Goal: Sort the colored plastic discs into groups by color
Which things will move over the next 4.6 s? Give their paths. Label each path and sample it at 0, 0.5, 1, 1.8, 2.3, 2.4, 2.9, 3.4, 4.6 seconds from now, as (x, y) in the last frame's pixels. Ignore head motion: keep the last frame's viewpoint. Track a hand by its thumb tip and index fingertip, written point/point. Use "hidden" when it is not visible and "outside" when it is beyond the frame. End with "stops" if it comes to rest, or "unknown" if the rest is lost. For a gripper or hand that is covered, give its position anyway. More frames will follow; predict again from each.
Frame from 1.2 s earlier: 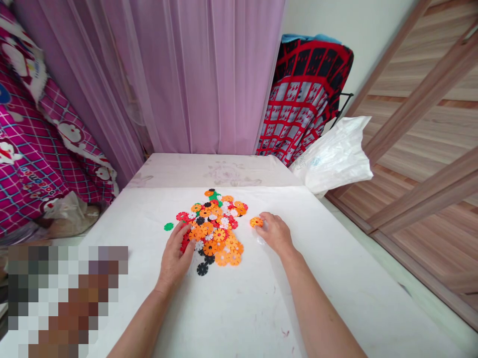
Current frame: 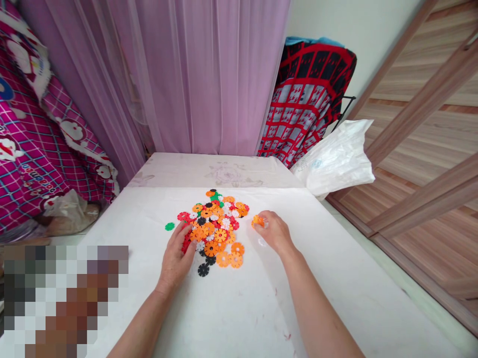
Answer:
orange plastic disc: (238, 249) (238, 249) (238, 249) (253, 229) (259, 221) (259, 221) (258, 223) hidden hidden
orange plastic disc: hidden hidden hidden (227, 263) (227, 263) (227, 263) (227, 261) (251, 230) (258, 223)
right hand: (257, 225)/(257, 219) (259, 225)/(257, 221) (251, 236)/(244, 235) (252, 236)/(249, 226) (260, 226)/(257, 221) (260, 226)/(257, 220) (229, 263)/(229, 254) (251, 237)/(248, 228) (225, 266)/(224, 256)

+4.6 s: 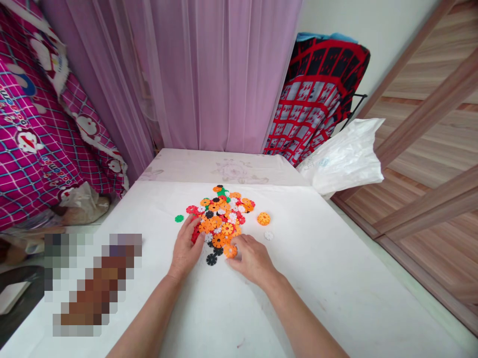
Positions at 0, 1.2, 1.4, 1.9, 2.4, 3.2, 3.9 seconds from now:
orange plastic disc: (230, 250) (264, 216) stops
white plastic disc: hidden hidden hidden (233, 216) (268, 225) (267, 234) hidden
left hand: (201, 231)/(200, 218) (214, 241)/(217, 227) (210, 236)/(210, 224) (199, 231)/(191, 221) (221, 233)/(217, 218) (225, 256)/(224, 238) (188, 233)/(189, 223)
right hand: (231, 257)/(230, 248) (253, 227)/(248, 228) (240, 228)/(234, 226) (232, 219)/(230, 212) (268, 229)/(266, 223) (268, 239)/(264, 229) (262, 232)/(257, 228)

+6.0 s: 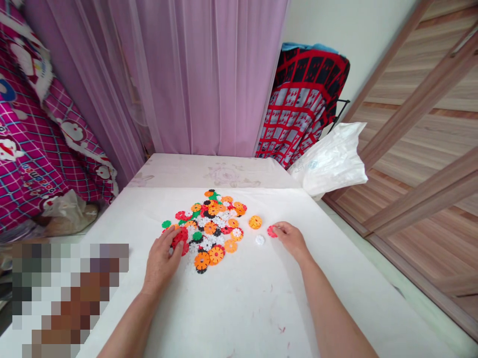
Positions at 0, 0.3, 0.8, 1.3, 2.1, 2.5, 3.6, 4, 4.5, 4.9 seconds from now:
white plastic disc: (260, 240) (260, 240) (260, 239) (255, 247) hidden hidden (254, 248) (254, 248) (254, 248) hidden
red plastic disc: (261, 229) (273, 233) (275, 233) (278, 234) (278, 234) (278, 234) (278, 234) hidden hidden hidden
red plastic disc: hidden hidden hidden hidden (237, 233) (238, 232) (277, 232) (266, 235) stops

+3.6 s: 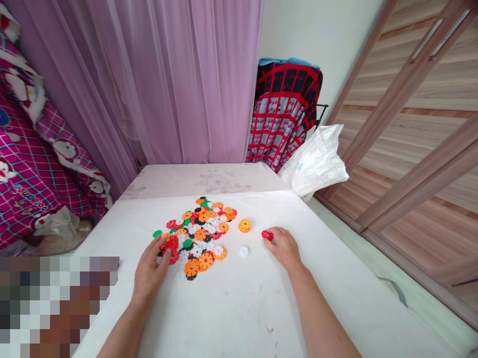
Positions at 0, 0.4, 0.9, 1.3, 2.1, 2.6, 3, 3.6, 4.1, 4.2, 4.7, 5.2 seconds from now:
red plastic disc: (267, 235) (256, 238) stops
white plastic disc: hidden hidden (219, 248) (219, 247) (241, 245) (245, 248) (245, 249) hidden hidden hidden hidden (246, 251)
white plastic disc: hidden hidden hidden hidden hidden hidden hidden hidden hidden hidden (218, 236) (253, 233)
right hand: (268, 238)/(266, 235) (258, 241)/(255, 238) (257, 241)/(253, 241) (221, 252)/(220, 247) (236, 244)/(235, 238) (247, 251)/(245, 246) (246, 254)/(243, 248) (235, 241)/(230, 238) (203, 247)/(198, 243) (211, 247)/(204, 246) (218, 240)/(214, 235) (250, 238)/(250, 230)

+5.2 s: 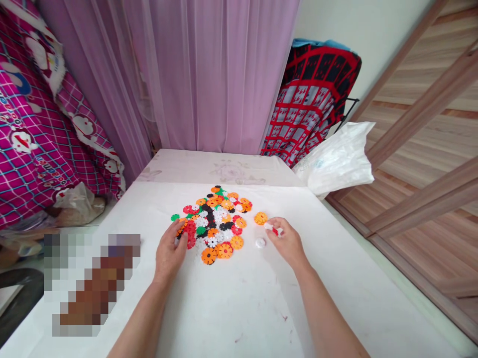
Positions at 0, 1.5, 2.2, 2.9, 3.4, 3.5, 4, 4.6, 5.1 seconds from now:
white plastic disc: (268, 226) hidden (260, 243) stops
orange plastic disc: (240, 223) (241, 222) (266, 211) (259, 223) (261, 217) (261, 217) hidden hidden hidden
orange plastic disc: (237, 242) (237, 242) (237, 242) (237, 242) (237, 240) (238, 240) (264, 215) stops
right hand: (266, 230)/(266, 223) (246, 227)/(239, 221) (266, 216)/(263, 210) (255, 227)/(250, 224) (238, 247)/(234, 236) (240, 246)/(234, 234) (264, 220)/(263, 207) (264, 220)/(262, 210) (238, 247)/(237, 243)

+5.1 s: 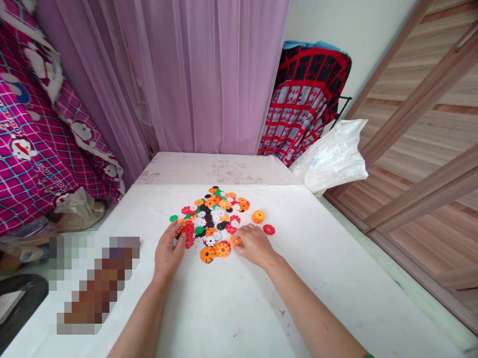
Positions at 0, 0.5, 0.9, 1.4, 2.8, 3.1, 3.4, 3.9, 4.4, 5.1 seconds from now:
stack of orange discs: (258, 217) (258, 217) (258, 217) (257, 216) (286, 197) (286, 196) (286, 196) (287, 198) (286, 198) (296, 198)
orange plastic disc: (235, 241) (258, 216) (260, 213) hidden hidden hidden hidden hidden hidden hidden
right hand: (236, 246)/(235, 241) (261, 222)/(261, 216) (262, 217)/(262, 212) (260, 224)/(253, 208) (286, 204)/(283, 197) (286, 203)/(284, 199) (283, 201)/(284, 197) (289, 192)/(288, 193) (283, 198)/(291, 191) (292, 199)/(304, 192)

